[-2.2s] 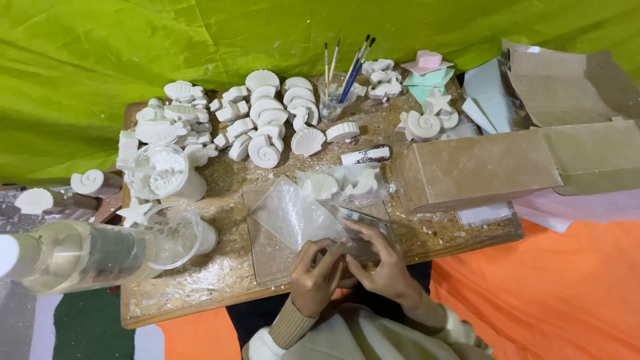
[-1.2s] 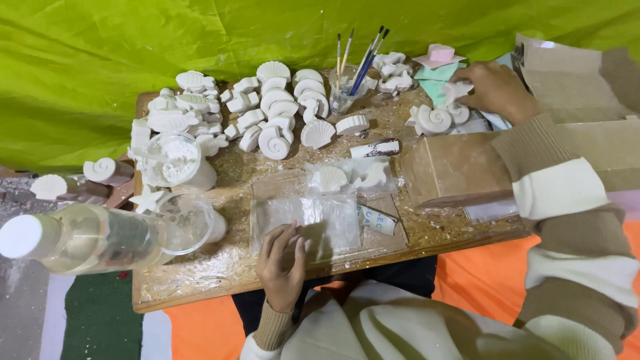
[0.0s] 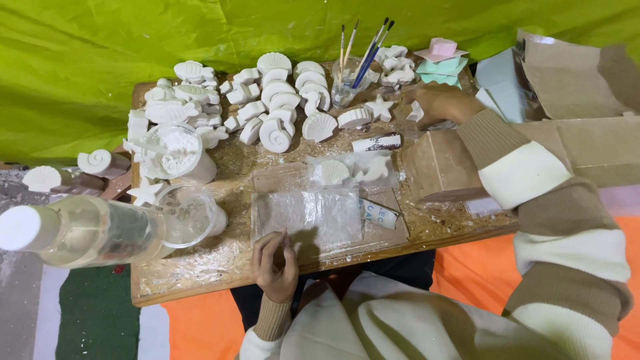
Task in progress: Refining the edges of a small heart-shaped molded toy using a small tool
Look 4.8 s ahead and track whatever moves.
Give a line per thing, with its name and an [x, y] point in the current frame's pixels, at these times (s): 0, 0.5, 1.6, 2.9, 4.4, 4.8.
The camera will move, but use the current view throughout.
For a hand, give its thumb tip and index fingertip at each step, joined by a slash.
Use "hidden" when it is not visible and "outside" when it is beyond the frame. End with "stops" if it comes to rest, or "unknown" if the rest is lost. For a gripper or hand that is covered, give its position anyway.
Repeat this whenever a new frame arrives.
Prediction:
white plaster spiral shell: [439, 119] [439, 119] [439, 119] [439, 119] [309, 319] [288, 329]
white plaster starfish: [415, 111] [406, 99] [398, 98] [400, 108] [392, 123] [392, 123]
left hand: [287, 242]/[283, 229] [288, 245]/[284, 232] [288, 247]/[284, 234] [283, 245]/[286, 235] [324, 274]/[316, 259] [303, 276]/[301, 258]
right hand: [423, 131]/[409, 105] [406, 111]/[410, 91] [403, 94]/[418, 69] [399, 101]/[408, 99] [327, 266]/[332, 255] [314, 274]/[322, 261]

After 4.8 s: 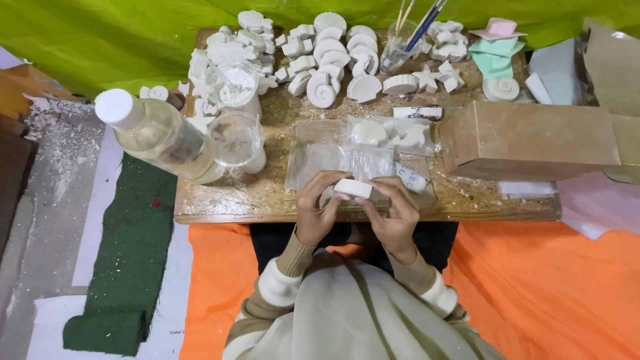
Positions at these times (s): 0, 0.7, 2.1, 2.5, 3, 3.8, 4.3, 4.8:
white plaster spiral shell: [353, 188] [344, 178] [324, 183] [323, 182] [330, 179] stops
curled piece of sandpaper: [411, 179] [411, 179] [413, 168] [413, 166] [413, 167] [346, 180] stops
left hand: [349, 191]/[349, 175] [345, 187]/[343, 159] [295, 175]/[326, 159] [295, 173]/[323, 158] [315, 174]/[328, 155] [339, 189]/[337, 162] [339, 190]/[331, 157] [336, 192]/[328, 159]
right hand: [357, 195]/[367, 182] [348, 197]/[355, 180] [400, 173]/[401, 167] [409, 173]/[409, 169] [415, 175]/[413, 172] [343, 193]/[338, 182] [348, 192]/[341, 174] [346, 191]/[334, 184]

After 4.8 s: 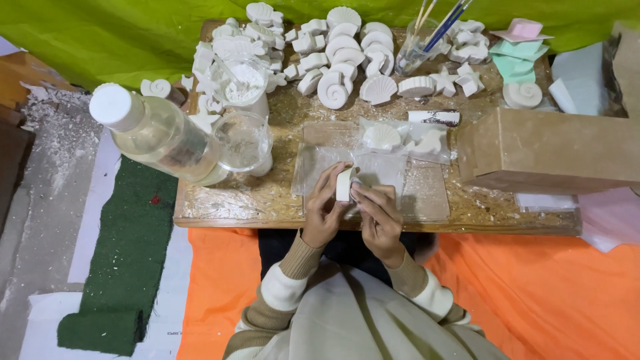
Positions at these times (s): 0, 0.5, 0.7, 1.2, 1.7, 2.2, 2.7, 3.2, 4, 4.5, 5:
curled piece of sandpaper: [357, 187] [359, 185] [360, 185] [361, 199] [362, 192] [362, 192] [358, 205] [361, 203] [371, 184] [395, 189] [396, 163]
left hand: [351, 200]/[343, 164] [351, 202]/[347, 166] [351, 204]/[348, 169] [352, 204]/[351, 168] [352, 208]/[351, 171] [349, 206]/[349, 172] [351, 207]/[351, 171] [354, 207]/[354, 171] [353, 200]/[350, 162] [359, 190]/[342, 151] [356, 186]/[344, 158]
right hand: [362, 200]/[350, 192] [362, 196]/[351, 189] [360, 200]/[352, 193] [357, 206]/[350, 202] [362, 201]/[353, 194] [361, 198]/[353, 193] [359, 207]/[351, 205] [361, 206]/[352, 204] [369, 194]/[366, 189] [396, 200]/[400, 190] [395, 174]/[395, 165]

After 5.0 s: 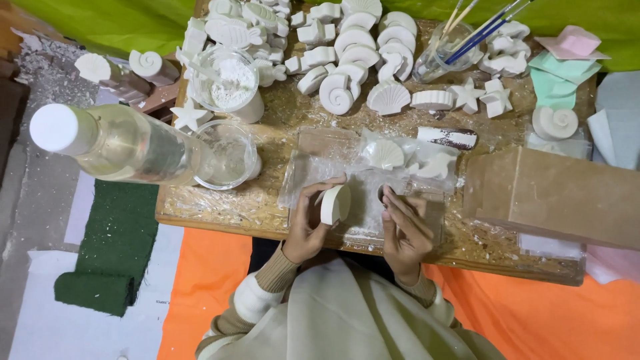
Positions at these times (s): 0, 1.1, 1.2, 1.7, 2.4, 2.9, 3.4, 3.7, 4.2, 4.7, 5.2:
curled piece of sandpaper: [384, 196] [352, 207] [352, 215] [353, 204] [351, 214] [367, 197] [369, 193] [385, 198] [381, 196] [382, 192] [349, 216]
right hand: [382, 207]/[382, 199] [350, 219]/[339, 217] [347, 227]/[339, 227] [352, 216]/[344, 215] [348, 223]/[341, 225] [366, 206]/[361, 200] [367, 217]/[363, 205] [326, 228]/[335, 202] [372, 199]/[374, 207] [373, 197]/[370, 191] [346, 220]/[339, 210]

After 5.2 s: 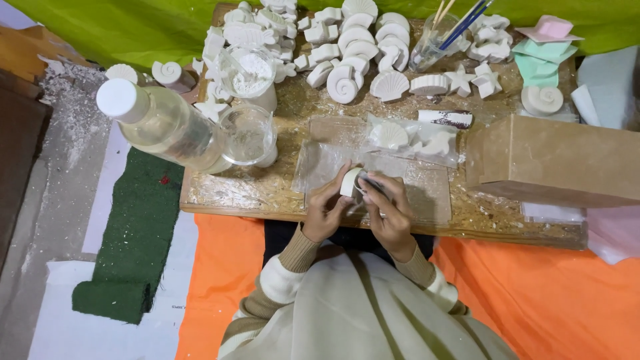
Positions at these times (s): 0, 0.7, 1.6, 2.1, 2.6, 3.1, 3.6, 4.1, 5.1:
curled piece of sandpaper: [368, 184] [360, 195] [362, 192] [358, 199] [387, 182] [381, 174] [385, 187] [369, 186] [369, 193]
left hand: [355, 196]/[350, 162] [352, 195]/[352, 166] [350, 197]/[354, 172] [350, 198]/[356, 171] [355, 199]/[348, 165] [359, 199]/[351, 167] [353, 195]/[343, 156] [356, 202]/[345, 160] [367, 211]/[346, 168]
right hand: [365, 190]/[359, 180] [365, 206]/[355, 200] [367, 201]/[358, 198] [361, 207]/[353, 205] [384, 189]/[385, 176] [374, 186]/[385, 164] [375, 191]/[382, 180] [365, 198]/[368, 190] [367, 204]/[367, 195]

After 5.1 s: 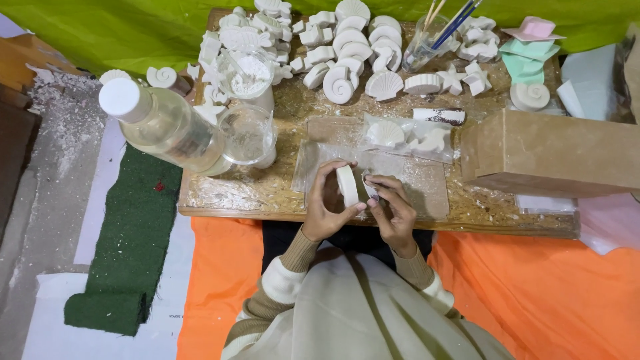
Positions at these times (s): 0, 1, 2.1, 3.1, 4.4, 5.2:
white plaster spiral shell: [347, 186] [350, 184] [359, 189] [360, 192] [365, 193] [360, 192]
curled piece of sandpaper: [370, 187] [367, 198] [374, 199] [377, 193] [381, 187] [394, 187]
left hand: [368, 205]/[346, 164] [364, 207]/[346, 160] [373, 218]/[359, 167] [371, 211]/[364, 168] [371, 214]/[360, 164] [366, 214]/[352, 166]
right hand: [368, 198]/[367, 189] [364, 213]/[365, 202] [376, 208]/[372, 194] [379, 198]/[373, 184] [386, 190]/[374, 181] [400, 184]/[388, 176]

